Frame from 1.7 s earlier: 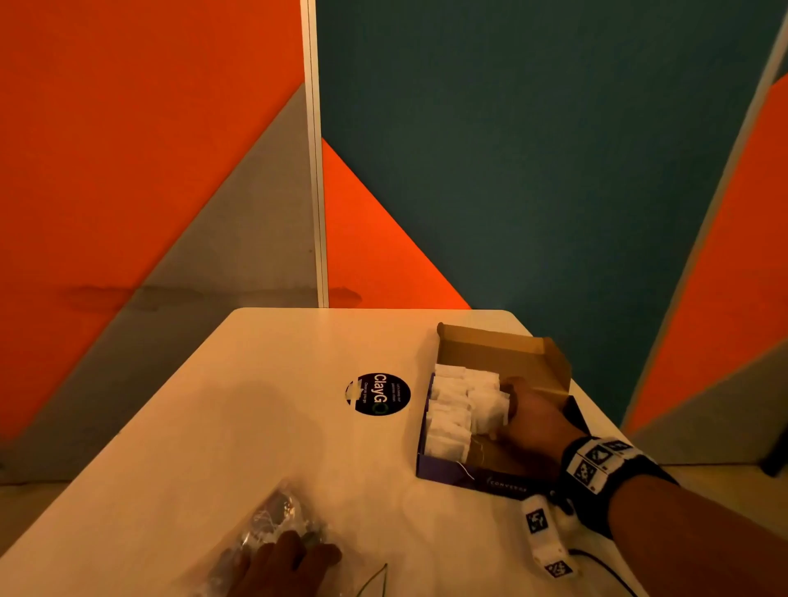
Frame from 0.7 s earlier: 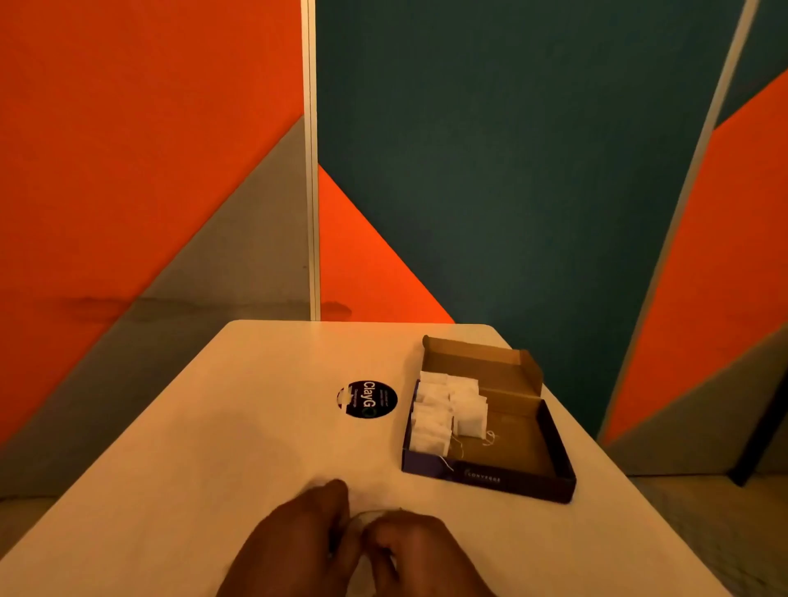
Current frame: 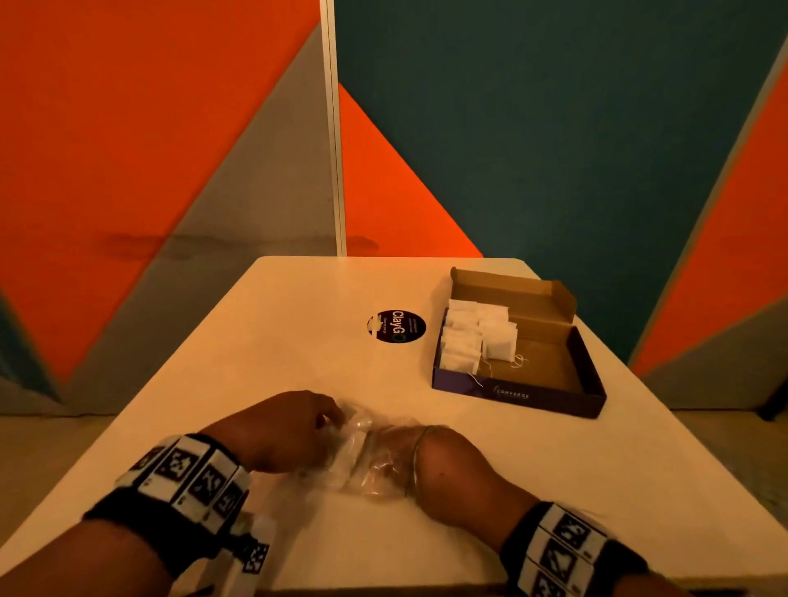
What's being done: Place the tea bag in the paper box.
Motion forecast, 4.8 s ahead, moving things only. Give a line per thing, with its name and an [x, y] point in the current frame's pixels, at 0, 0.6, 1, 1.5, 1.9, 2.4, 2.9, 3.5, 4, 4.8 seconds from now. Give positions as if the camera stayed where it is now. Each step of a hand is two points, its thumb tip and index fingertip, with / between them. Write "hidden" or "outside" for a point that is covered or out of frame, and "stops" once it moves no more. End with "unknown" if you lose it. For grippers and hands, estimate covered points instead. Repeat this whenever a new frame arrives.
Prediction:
clear plastic zip bag: [367, 455] [352, 443] [350, 450] [358, 452] [361, 451] [424, 447] stops
white tea bag with string: hidden hidden hidden [408, 448] [430, 451] [470, 400] [445, 398] [426, 402] [439, 404] [413, 402]
left hand: [328, 454]/[347, 420] [339, 459]/[354, 417] [334, 463]/[350, 416] [334, 464]/[350, 416] [332, 465]/[347, 417] [325, 430]/[333, 394] [446, 415]/[429, 391] [429, 411]/[428, 403] [428, 426]/[428, 413] [408, 397]/[413, 386]
right hand: [389, 467]/[370, 430] [386, 466]/[369, 437] [379, 460]/[361, 443] [416, 464]/[404, 460] [424, 456]/[416, 449] [493, 394]/[484, 397] [448, 411]/[455, 402] [431, 428]/[440, 417] [433, 402]/[429, 380] [433, 404]/[427, 401]

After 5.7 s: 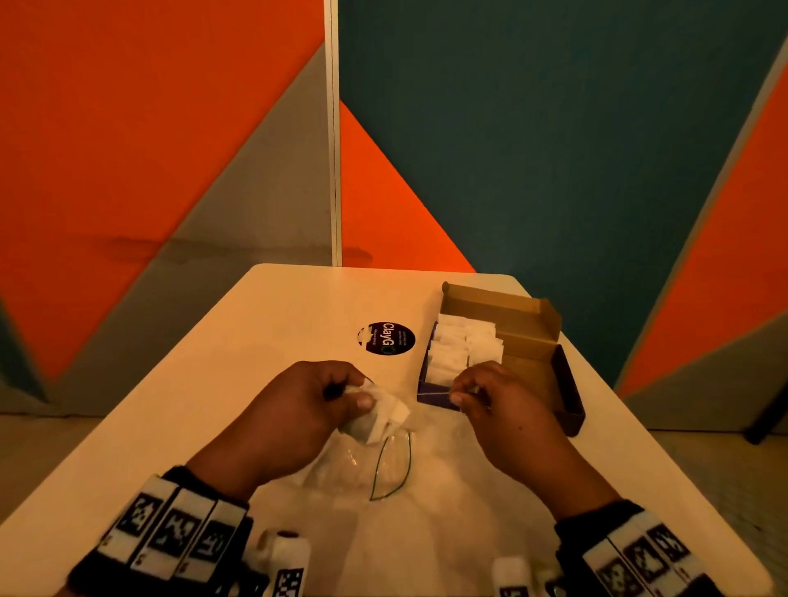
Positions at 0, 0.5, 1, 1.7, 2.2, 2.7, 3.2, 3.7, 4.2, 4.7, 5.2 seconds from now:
white tea bag with string: [377, 414] [383, 422] [368, 425] [396, 408] [402, 426] [399, 417] [390, 410] [305, 377] [379, 411] [381, 412] [393, 404]
left hand: [367, 398]/[372, 402] [380, 410]/[386, 404] [354, 413]/[360, 409] [388, 399]/[387, 390] [394, 410]/[398, 403] [373, 392]/[373, 395] [392, 400]/[396, 393] [310, 359]/[308, 366] [374, 393]/[377, 398] [344, 406]/[352, 397] [370, 388]/[366, 375]
right hand: [452, 390]/[447, 387] [406, 414]/[398, 418] [442, 388]/[430, 398] [398, 443]/[390, 432] [420, 403]/[389, 388] [442, 398]/[419, 398] [396, 406]/[386, 412] [453, 400]/[443, 409] [368, 413]/[374, 429] [413, 400]/[400, 411] [431, 400]/[406, 387]

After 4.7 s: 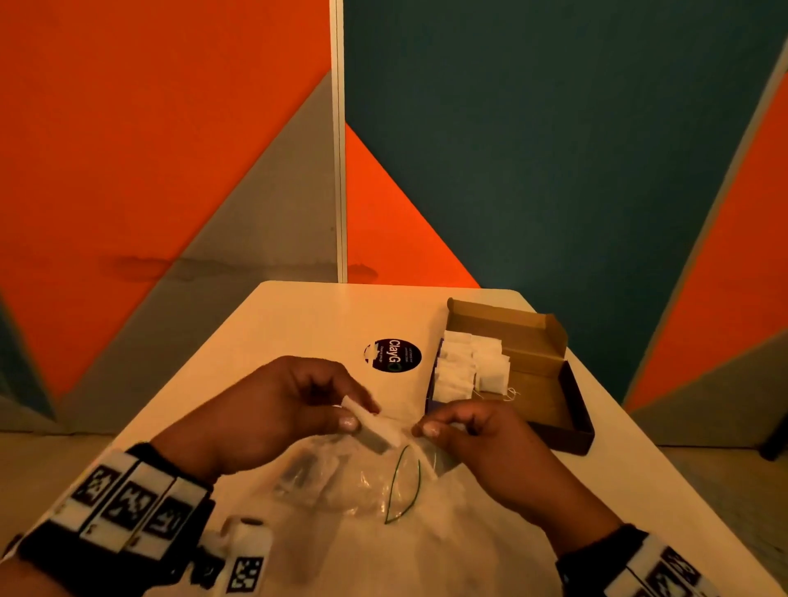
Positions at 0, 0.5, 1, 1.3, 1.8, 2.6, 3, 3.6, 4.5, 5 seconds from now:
clear plastic zip bag: [350, 480] [350, 480] [350, 480] [350, 480] [350, 480] [350, 480] [340, 412] [357, 426] [297, 454] [324, 474]
white tea bag with string: [392, 433] [404, 426] [422, 411] [421, 410] [423, 418] [510, 371] [488, 385] stops
left hand: [355, 428]/[363, 419] [382, 411]/[377, 397] [408, 405]/[415, 395] [407, 401]/[407, 394] [411, 407]/[396, 391] [376, 478]/[406, 463] [357, 483]/[366, 493] [349, 469]/[375, 470] [382, 477]/[395, 456] [292, 509]/[310, 465]
right hand: [422, 421]/[409, 432] [440, 421]/[415, 408] [431, 404]/[426, 371] [420, 409]/[416, 383] [428, 415]/[421, 394] [513, 370]/[518, 370] [492, 386]/[499, 384] [499, 361]/[501, 359] [366, 501]/[365, 487] [345, 490]/[333, 466]

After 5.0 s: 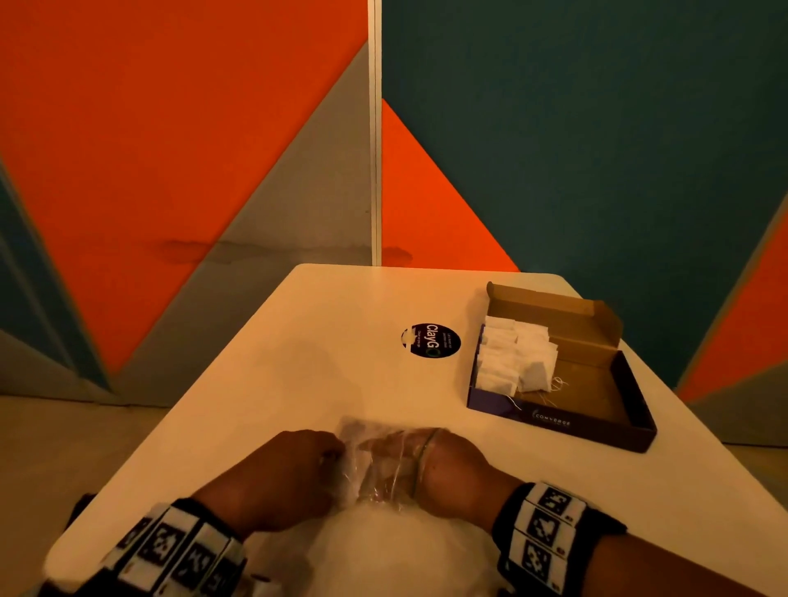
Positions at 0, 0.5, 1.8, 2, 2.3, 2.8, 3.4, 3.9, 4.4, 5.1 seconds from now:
clear plastic zip bag: [379, 465] [375, 467] [389, 442] [389, 436] [392, 429] [418, 437] stops
white tea bag with string: hidden hidden hidden [406, 434] [424, 412] [481, 389] [473, 391] [428, 394] [437, 409] [464, 414]
left hand: [338, 492]/[353, 449] [334, 494]/[348, 471] [359, 453]/[340, 448] [359, 454]/[343, 447] [342, 437]/[338, 442] [340, 417]/[359, 386] [467, 381]/[464, 390] [422, 382]/[430, 386] [418, 391]/[430, 400] [468, 415]/[469, 400]
right hand: [389, 476]/[375, 451] [384, 472]/[371, 468] [407, 449]/[393, 437] [397, 436]/[387, 433] [435, 406]/[422, 413] [499, 369]/[493, 371] [497, 392]/[497, 395] [504, 398]/[498, 380] [489, 409]/[482, 411] [498, 411]/[487, 394]

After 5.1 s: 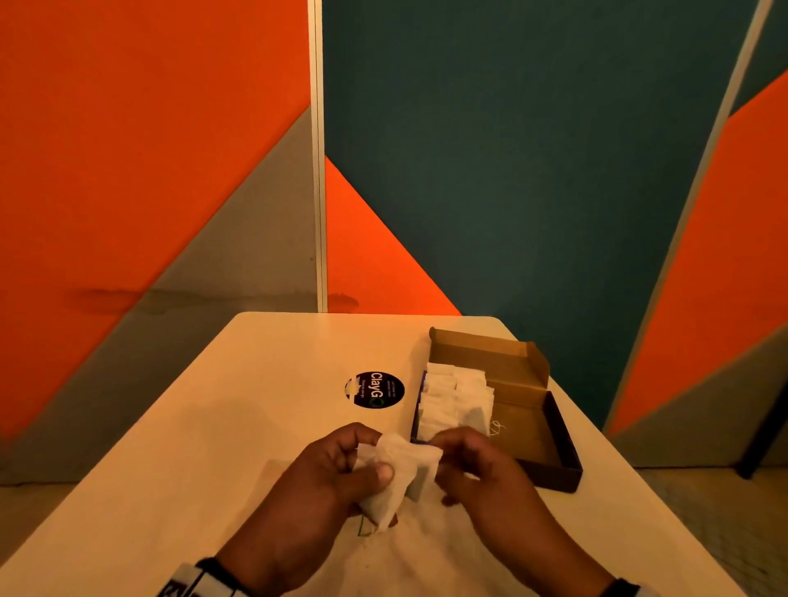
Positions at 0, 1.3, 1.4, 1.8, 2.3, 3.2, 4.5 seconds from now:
white tea bag with string: [396, 474] [398, 490] [388, 488] [389, 492] [356, 481] [400, 453] [424, 461]
left hand: [399, 475]/[400, 459] [388, 481]/[390, 482] [385, 469]/[389, 476] [394, 462]/[401, 465] [362, 453]/[364, 455] [389, 436]/[381, 421] [413, 445]/[402, 443]
right hand: [431, 467]/[420, 450] [435, 444]/[417, 445] [405, 468]/[398, 458] [391, 484]/[382, 470] [426, 454]/[422, 459] [443, 457]/[423, 430] [422, 466]/[424, 450]

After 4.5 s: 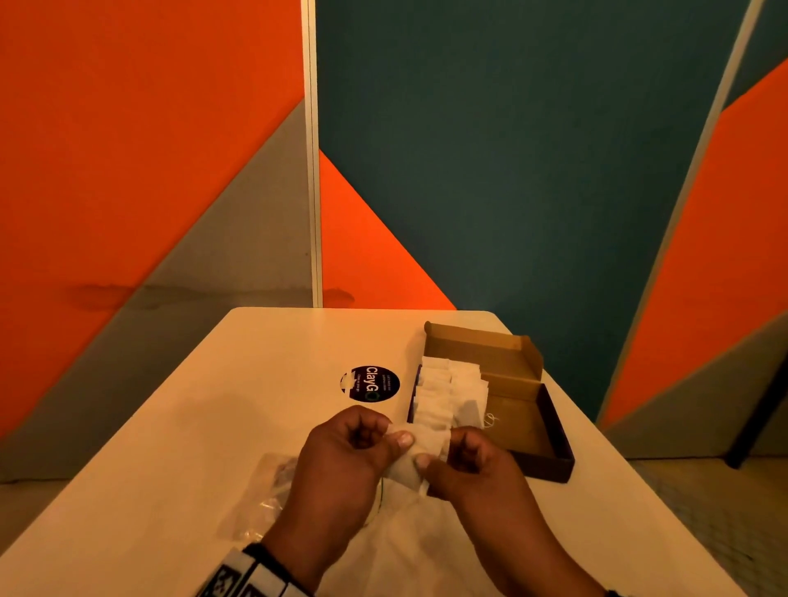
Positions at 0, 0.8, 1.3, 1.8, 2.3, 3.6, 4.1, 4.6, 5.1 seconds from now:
clear plastic zip bag: [277, 499] [335, 496] [331, 484] [328, 489] [322, 491] [309, 505] [320, 499] [329, 513] [341, 528]
white tea bag with string: [419, 453] [487, 408] [466, 415] stops
white tea bag with string: hidden hidden hidden hidden hidden hidden [349, 495] [412, 434] [392, 445]
left hand: [407, 437]/[397, 435] [358, 487]/[327, 474] [363, 494]/[326, 482] [371, 516]/[328, 484] [332, 499]/[311, 508] [283, 526]/[288, 488] [299, 528]/[294, 486] [281, 536]/[294, 490] [402, 457]/[383, 416]
right hand: [417, 457]/[418, 441] [491, 410]/[493, 405] [473, 427]/[471, 413] [457, 408]/[457, 397] [332, 502]/[308, 505] [332, 511]/[321, 499] [352, 477]/[328, 473] [423, 434]/[411, 441] [409, 440]/[394, 444]

